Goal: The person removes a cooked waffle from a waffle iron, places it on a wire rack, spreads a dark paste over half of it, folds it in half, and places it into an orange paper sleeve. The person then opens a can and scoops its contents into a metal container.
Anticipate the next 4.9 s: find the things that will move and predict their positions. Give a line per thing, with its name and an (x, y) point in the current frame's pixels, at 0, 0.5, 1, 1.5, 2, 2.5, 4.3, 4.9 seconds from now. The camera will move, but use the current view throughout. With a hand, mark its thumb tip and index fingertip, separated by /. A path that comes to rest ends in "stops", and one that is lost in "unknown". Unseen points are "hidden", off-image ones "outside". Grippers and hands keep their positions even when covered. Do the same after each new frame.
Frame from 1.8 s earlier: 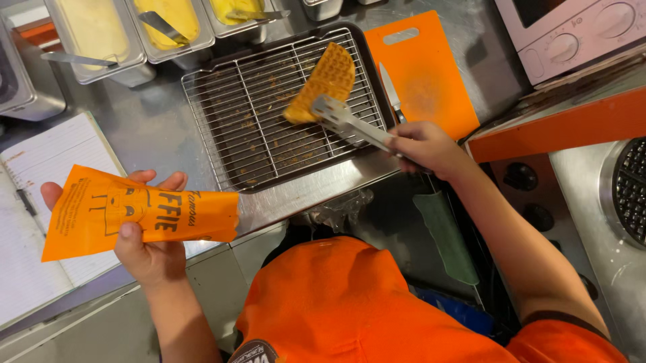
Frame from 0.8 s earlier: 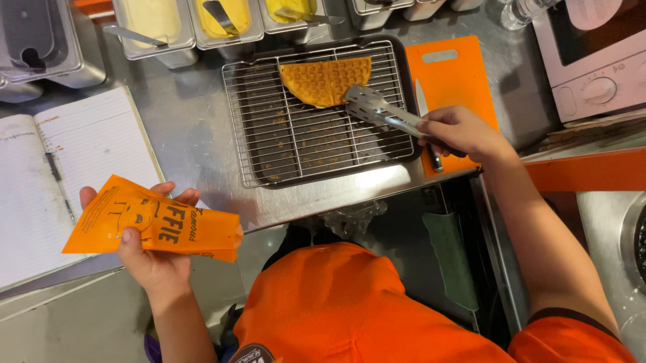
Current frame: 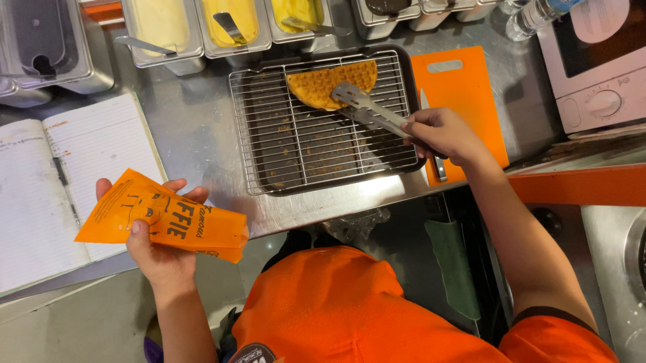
folded waffle: (331, 84) (320, 92) (320, 152) (358, 134) (325, 169) (329, 143) hidden hidden
orange paper sleeve: (161, 218) (167, 195) (172, 133) (273, 145) (301, 160) (308, 141) hidden hidden
metal tongs: (382, 117) (359, 118) (373, 176) (362, 187) (378, 177) (377, 144) (347, 98) (347, 98)
left hand: (139, 222)/(107, 185) (138, 202)/(101, 173) (128, 150)/(89, 93) (205, 182)/(185, 129) (279, 182)/(233, 126) (307, 156)/(296, 131) unknown
right hand: (406, 125)/(403, 135) (382, 131)/(381, 137) (401, 189)/(397, 197) (377, 207)/(377, 204) (401, 197)/(401, 187) (414, 149)/(418, 135) (390, 145)/(386, 107) (379, 161)/(386, 130)

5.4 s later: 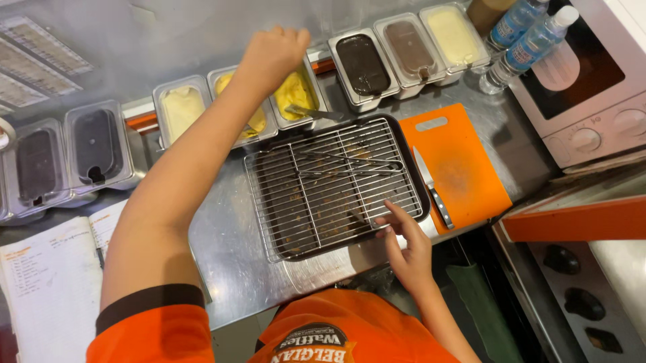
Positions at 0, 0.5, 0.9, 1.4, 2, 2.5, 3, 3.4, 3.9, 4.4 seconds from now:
clear plastic lid: hidden (313, 79) (292, 87) (293, 86) hidden hidden hidden hidden hidden hidden
left hand: (295, 45)/(301, 34) (316, 124)/(317, 98) (295, 135)/(299, 104) (294, 131)/(298, 98) (385, 306)/(401, 308) outside outside outside outside outside
right hand: (389, 229)/(388, 202) (367, 256)/(362, 227) (384, 269)/(380, 242) (410, 294)/(409, 265) outside outside outside outside outside outside

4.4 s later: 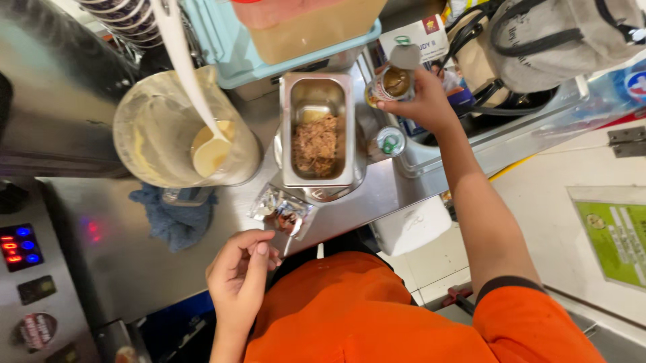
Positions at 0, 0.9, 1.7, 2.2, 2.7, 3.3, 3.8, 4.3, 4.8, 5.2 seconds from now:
open tuna can with green pull tab: (392, 85) (437, 164) (438, 169) (430, 175) (428, 192) (431, 201) (434, 191) (434, 186) (435, 189) (430, 193)
metal spoon: hidden (479, 193) (451, 190) (467, 210) (442, 208) (456, 221) (450, 217) (459, 212) (459, 214) (454, 219)
left hand: (265, 243)/(271, 234) (468, 241)/(474, 228) (438, 188)/(440, 181) (464, 245)/(485, 231) (431, 245)/(446, 230) (450, 266)/(464, 256) (445, 246)/(447, 235) (456, 243)/(459, 232) (466, 253)/(464, 240) (462, 259)/(460, 246)
right hand: (379, 107)/(384, 69) (406, 183)/(428, 135) (406, 184)/(436, 137) (398, 190)/(421, 146) (408, 216)/(412, 168) (414, 225)/(414, 178) (415, 211)/(429, 160) (413, 207)/(427, 159) (416, 203)/(428, 161) (416, 210)/(419, 167)

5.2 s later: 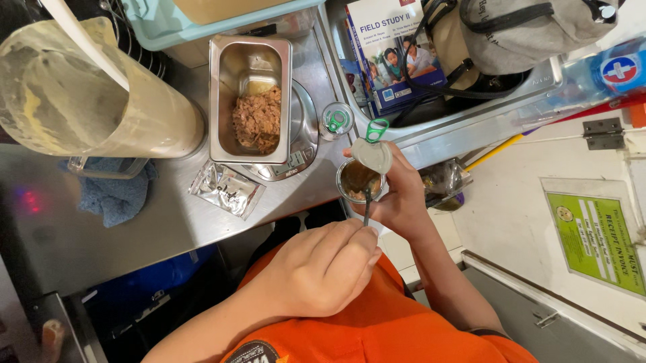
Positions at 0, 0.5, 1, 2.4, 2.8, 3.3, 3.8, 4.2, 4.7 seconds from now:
open tuna can with green pull tab: (362, 179) (361, 182) (354, 165) (303, 90) (295, 67) (311, 58) (314, 84) (309, 109) (314, 109)
metal spoon: (366, 209) (367, 209) (334, 188) (222, 112) (196, 114) (236, 128) (248, 148) (270, 150) (268, 158)
left hand: (372, 250)/(366, 237) (368, 252)/(365, 235) (322, 184)/(330, 185) (151, 101)/(208, 107) (122, 128)/(171, 119) (244, 162)/(233, 141) (246, 212)/(226, 191) (286, 202)/(267, 172) (281, 207)/(257, 180)
right hand: (349, 197)/(350, 151) (352, 201)/(349, 156) (347, 192)/(350, 142) (303, 120)/(292, 59) (293, 98)/(277, 39) (300, 85)/(298, 29) (304, 117)/(293, 48) (309, 134)/(284, 80) (307, 134)/(290, 76)

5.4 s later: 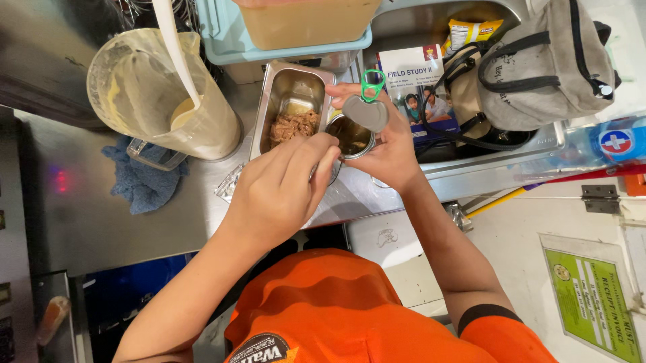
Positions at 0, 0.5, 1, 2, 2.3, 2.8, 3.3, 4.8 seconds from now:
open tuna can with green pull tab: (351, 134) (348, 134) (352, 137) (359, 139) (357, 140) (364, 141) (373, 155) (366, 152)
metal spoon: (335, 161) (335, 163) (335, 166) (348, 152) (353, 162) (347, 163) (357, 165) hidden
left hand: (333, 153)/(326, 145) (341, 166)/(334, 143) (337, 171)/(333, 162) (357, 179)/(349, 156) (353, 194)/(349, 178) (343, 173)/(341, 166) (345, 180)/(344, 172) (358, 194)/(360, 175)
right hand: (329, 151)/(337, 104) (326, 155)/(335, 107) (323, 153)/(340, 108) (333, 155)/(346, 111) (328, 155)/(348, 111) (334, 150)/(356, 109) (341, 165)/(369, 124) (354, 171)/(366, 122)

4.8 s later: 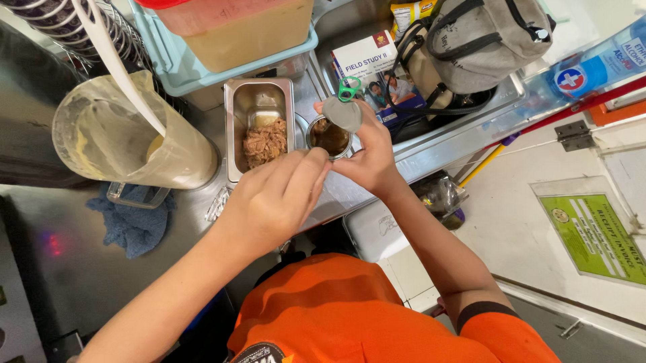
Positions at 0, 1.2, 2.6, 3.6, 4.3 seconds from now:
open tuna can with green pull tab: (330, 136) (334, 147) (371, 211) (590, 287) (643, 230)
metal spoon: hidden hidden (339, 233) (579, 291) outside
left hand: (325, 172)/(320, 153) (319, 176)/(314, 158) (325, 243)/(331, 235) (568, 276)/(570, 282) outside
right hand: (324, 157)/(321, 108) (319, 163)/(328, 119) (338, 208)/(380, 184) (569, 289)/(615, 273) (603, 231)/outside

